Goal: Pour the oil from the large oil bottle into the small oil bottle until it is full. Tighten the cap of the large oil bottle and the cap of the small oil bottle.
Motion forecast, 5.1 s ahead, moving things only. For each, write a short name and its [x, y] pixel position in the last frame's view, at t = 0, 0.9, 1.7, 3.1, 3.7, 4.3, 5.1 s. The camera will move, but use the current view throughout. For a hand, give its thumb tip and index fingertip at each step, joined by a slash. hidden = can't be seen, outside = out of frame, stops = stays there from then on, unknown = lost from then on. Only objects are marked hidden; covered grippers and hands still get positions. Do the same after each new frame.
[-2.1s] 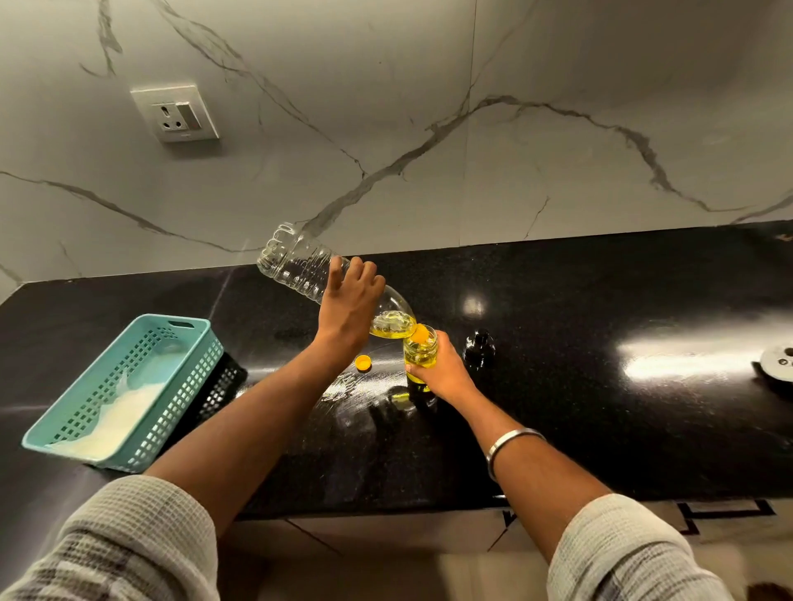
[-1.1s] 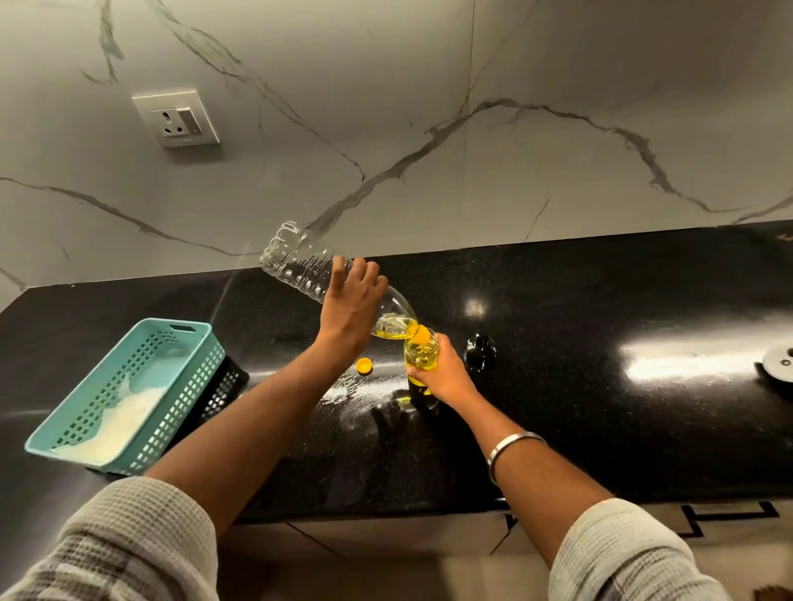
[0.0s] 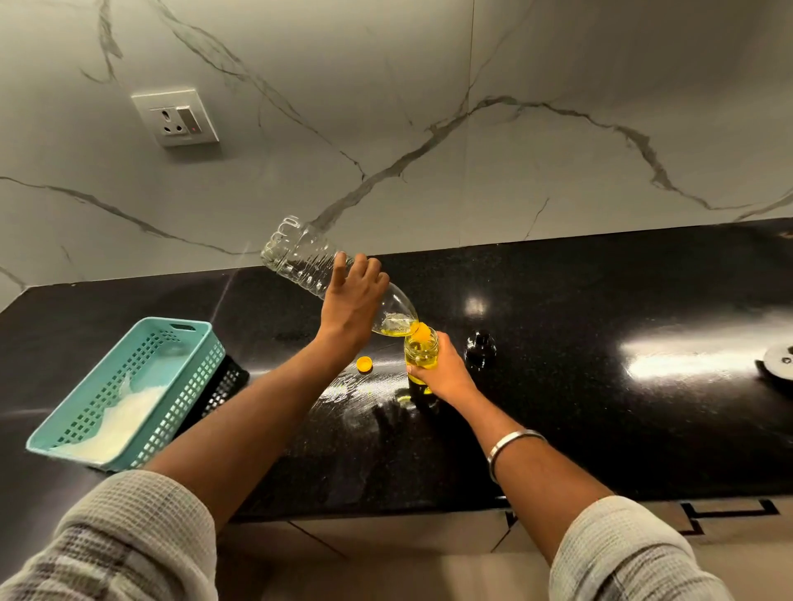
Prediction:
large clear plastic oil bottle: [339, 280] [340, 281] [337, 288] [345, 330] [313, 343] [303, 346] [302, 347]
small yellow bottle cap: [364, 364] [364, 364] [364, 364] [364, 364] [364, 364] [349, 335] [321, 284]
left hand: [357, 312]/[376, 279] [358, 317]/[376, 282] [360, 321]/[372, 286] [373, 346]/[347, 315] [340, 345]/[308, 327] [331, 354]/[300, 334] [332, 355]/[303, 333]
right hand: [407, 370]/[426, 339] [407, 369]/[426, 338] [407, 370]/[425, 337] [433, 314]/[435, 305] [367, 356]/[350, 344] [350, 376]/[343, 358] [323, 281]/[319, 272]

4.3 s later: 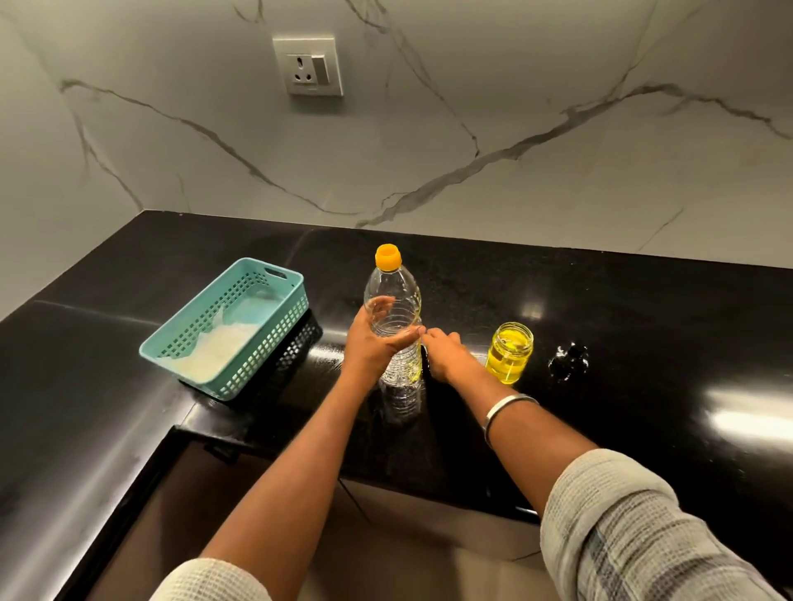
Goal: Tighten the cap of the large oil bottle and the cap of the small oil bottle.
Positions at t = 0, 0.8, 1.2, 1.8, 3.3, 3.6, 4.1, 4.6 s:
small yellow bottle cap: [439, 315] [431, 259] [386, 245] stops
black spray cap: [570, 359] [570, 359] [570, 359] [570, 359] [570, 359] [570, 359] [562, 359] [560, 331]
left hand: [423, 331]/[394, 304] [428, 334]/[397, 305] [424, 334]/[396, 305] [424, 333]/[396, 305] [440, 351]/[426, 342] [511, 388]/[491, 361] [531, 381]/[492, 338] [534, 372]/[510, 334]
right hand: [428, 357]/[422, 337] [433, 257]/[430, 247] [395, 253]/[390, 238] [391, 251]/[384, 242] [489, 243]/[474, 243] [564, 298]/[556, 289] [559, 378]/[554, 339] [550, 348]/[551, 320]

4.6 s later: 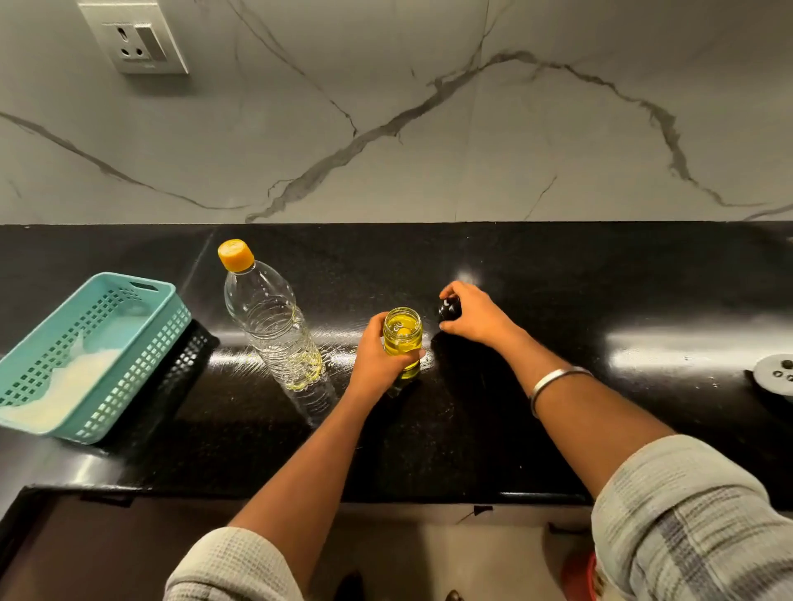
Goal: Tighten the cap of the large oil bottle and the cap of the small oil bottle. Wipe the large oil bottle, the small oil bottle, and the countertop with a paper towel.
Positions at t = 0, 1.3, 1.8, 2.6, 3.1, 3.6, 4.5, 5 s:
black spray cap: [450, 309] [397, 319] [402, 320] [396, 323] [401, 320] stops
white paper towel: [64, 388] [64, 388] [64, 388] [64, 388] [64, 388] [64, 388] [40, 401] [64, 393]
left hand: [425, 354]/[400, 320] [423, 352]/[404, 319] [423, 354]/[405, 321] [422, 368]/[377, 306] [356, 360]/[351, 352] [228, 398]/[230, 385] outside [20, 401]/outside
right hand: [441, 327]/[441, 299] [402, 341]/[382, 312] [377, 331]/[397, 300] [376, 342]/[374, 311] [322, 310]/[330, 312] [209, 388]/[219, 378] [48, 396]/[46, 384] [79, 373]/[77, 373]

